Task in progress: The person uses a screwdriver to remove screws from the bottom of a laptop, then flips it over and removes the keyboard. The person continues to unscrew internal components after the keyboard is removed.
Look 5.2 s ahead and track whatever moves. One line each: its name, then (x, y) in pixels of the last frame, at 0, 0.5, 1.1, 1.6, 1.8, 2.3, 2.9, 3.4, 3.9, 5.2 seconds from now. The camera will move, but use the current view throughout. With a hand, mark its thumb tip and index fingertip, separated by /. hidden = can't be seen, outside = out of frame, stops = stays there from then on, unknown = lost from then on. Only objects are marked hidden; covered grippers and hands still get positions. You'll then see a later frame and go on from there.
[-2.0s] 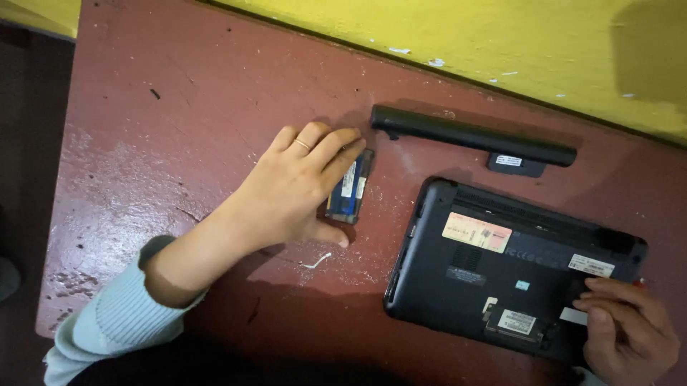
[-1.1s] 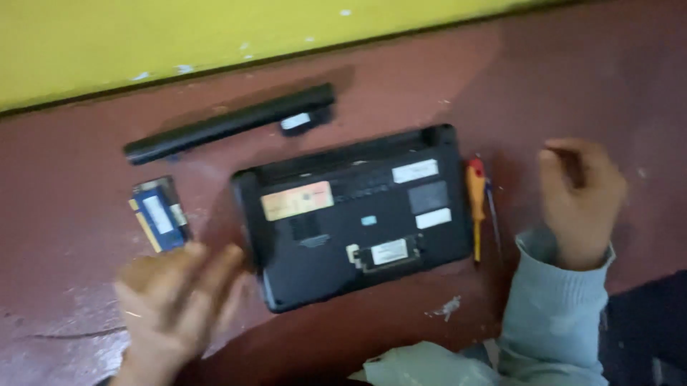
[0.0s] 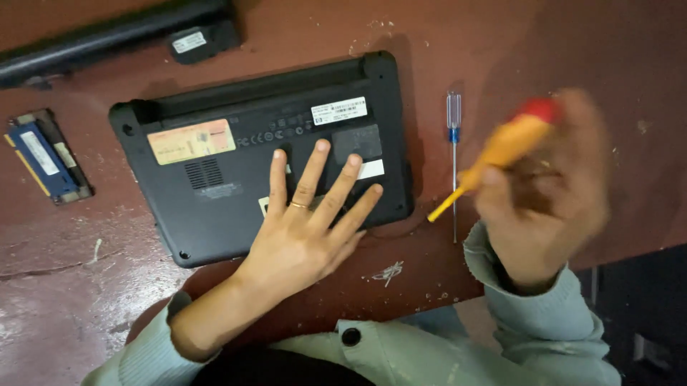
orange screwdriver with red cap: (502, 148) (486, 216) (469, 228) (453, 239) (439, 239) (435, 236) (441, 230) (435, 229) (435, 227) (440, 234)
left hand: (359, 223)/(378, 189) (364, 216)/(371, 188) (358, 213)/(369, 190) (366, 225)/(367, 193) (362, 227)/(367, 196) (435, 271)/(439, 260) (431, 258)/(442, 229) (436, 264)/(432, 245) (432, 263)/(426, 237) (435, 264)/(437, 242)
right hand: (482, 166)/(559, 114) (540, 174)/(468, 212) (472, 253)/(464, 205) (444, 268)/(485, 264) (446, 260)/(462, 272) (470, 285)/(438, 273) (453, 293)/(454, 254) (452, 255)/(451, 239) (457, 251)/(458, 240) (456, 251)/(476, 250)

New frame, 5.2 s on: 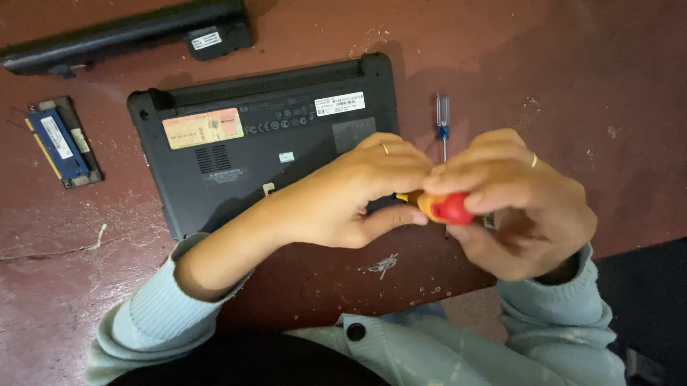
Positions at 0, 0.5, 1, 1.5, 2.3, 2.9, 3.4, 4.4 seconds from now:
orange screwdriver with red cap: (436, 206) (439, 205) (447, 212) (448, 212) (441, 211) (439, 216) (439, 209) (433, 216)
left hand: (433, 225)/(434, 204) (430, 234)/(453, 191) (431, 256)/(458, 180) (439, 236)/(459, 178) (435, 230)/(429, 205) (442, 242)/(429, 200) (441, 231)/(426, 195) (437, 242)/(423, 202)
right hand: (451, 213)/(469, 204) (453, 219)/(462, 209) (451, 239)/(458, 217) (447, 243)/(468, 224) (455, 249)/(455, 217) (436, 261)/(452, 221) (443, 240)/(457, 221) (436, 251)/(444, 226)

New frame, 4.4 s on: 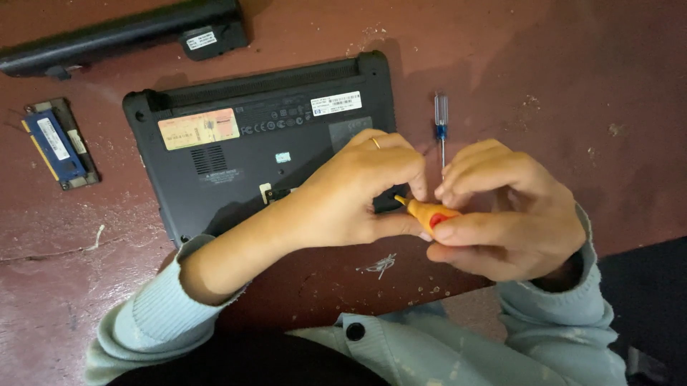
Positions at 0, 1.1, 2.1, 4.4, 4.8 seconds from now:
orange screwdriver with red cap: (429, 217) (433, 206) (459, 198) hidden (519, 76)
left hand: (434, 243)/(420, 203) (425, 227)/(436, 202) (384, 213)/(394, 187) outside outside
right hand: (433, 253)/(440, 227) (443, 226)/(450, 214) (457, 216)/(475, 191) unknown

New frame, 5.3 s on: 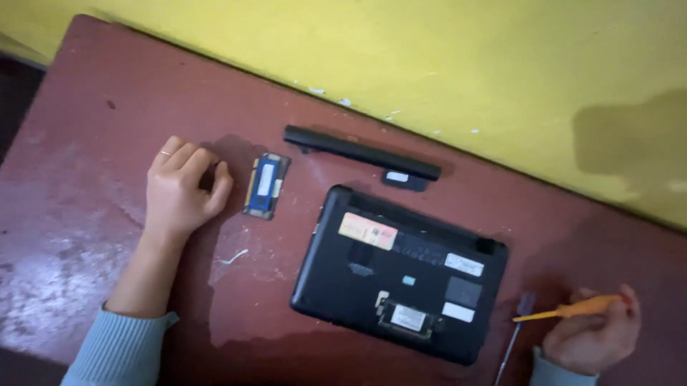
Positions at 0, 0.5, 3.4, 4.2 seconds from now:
orange screwdriver with red cap: (581, 309) (571, 298) (463, 353) (338, 343)
left hand: (217, 162)/(210, 176) (239, 183)/(233, 187) (288, 268)/(323, 251) (293, 296)/(316, 257)
right hand: (620, 308)/(622, 291) (612, 296)/(615, 283) outside/(503, 344) (321, 364)/(346, 334)

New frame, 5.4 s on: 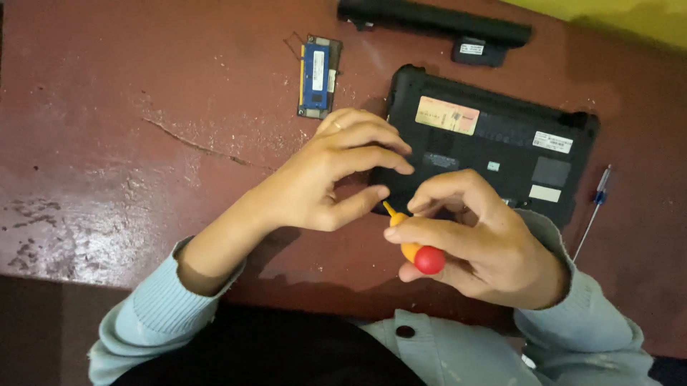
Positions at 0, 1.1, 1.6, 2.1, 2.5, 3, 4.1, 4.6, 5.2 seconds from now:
orange screwdriver with red cap: (411, 242) (420, 221) (422, 228) (419, 214) (414, 220) (418, 210) (407, 199) (413, 229) (415, 242)
left hand: (385, 192)/(406, 175) (409, 246)/(425, 189) (408, 224)/(421, 214) (409, 221)/(417, 202) (414, 233)/(413, 202) (409, 233)/(430, 198) (413, 214)/(408, 194) (418, 241)/(411, 208) (381, 224)/(392, 196)
right hand: (401, 265)/(395, 230) (453, 246)/(416, 240) (447, 260)/(417, 216) (428, 273)/(408, 220) (417, 267)/(412, 202) (447, 235)/(411, 230) (414, 247)/(407, 206) (404, 254)/(400, 205) (433, 260)/(391, 266)

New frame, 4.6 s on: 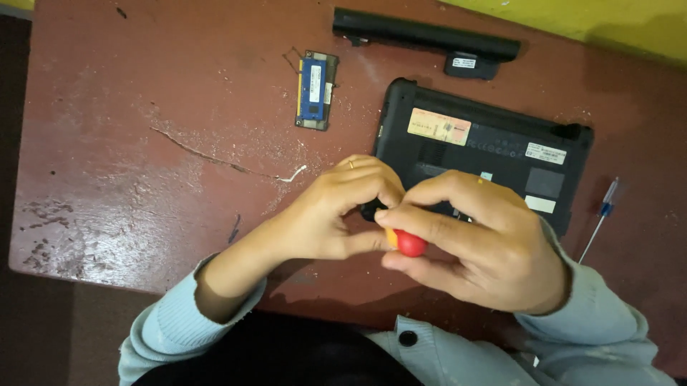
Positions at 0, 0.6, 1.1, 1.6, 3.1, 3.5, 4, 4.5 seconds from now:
orange screwdriver with red cap: (397, 236) (396, 248) (413, 229) (408, 230) (408, 235) (406, 232) (409, 220) (403, 222)
left hand: (402, 248)/(397, 216) (374, 232)/(384, 205) (365, 222)/(375, 200) (363, 222)/(377, 201) (364, 223)/(379, 201) (364, 223)/(374, 202) (363, 221)/(384, 197) (362, 222)/(375, 198)
right hand: (388, 260)/(383, 213) (413, 266)/(373, 271) (411, 251)/(393, 217) (407, 251)/(393, 222) (412, 247)/(396, 230) (412, 245)/(395, 229) (409, 279)/(396, 245) (391, 239)/(390, 209)

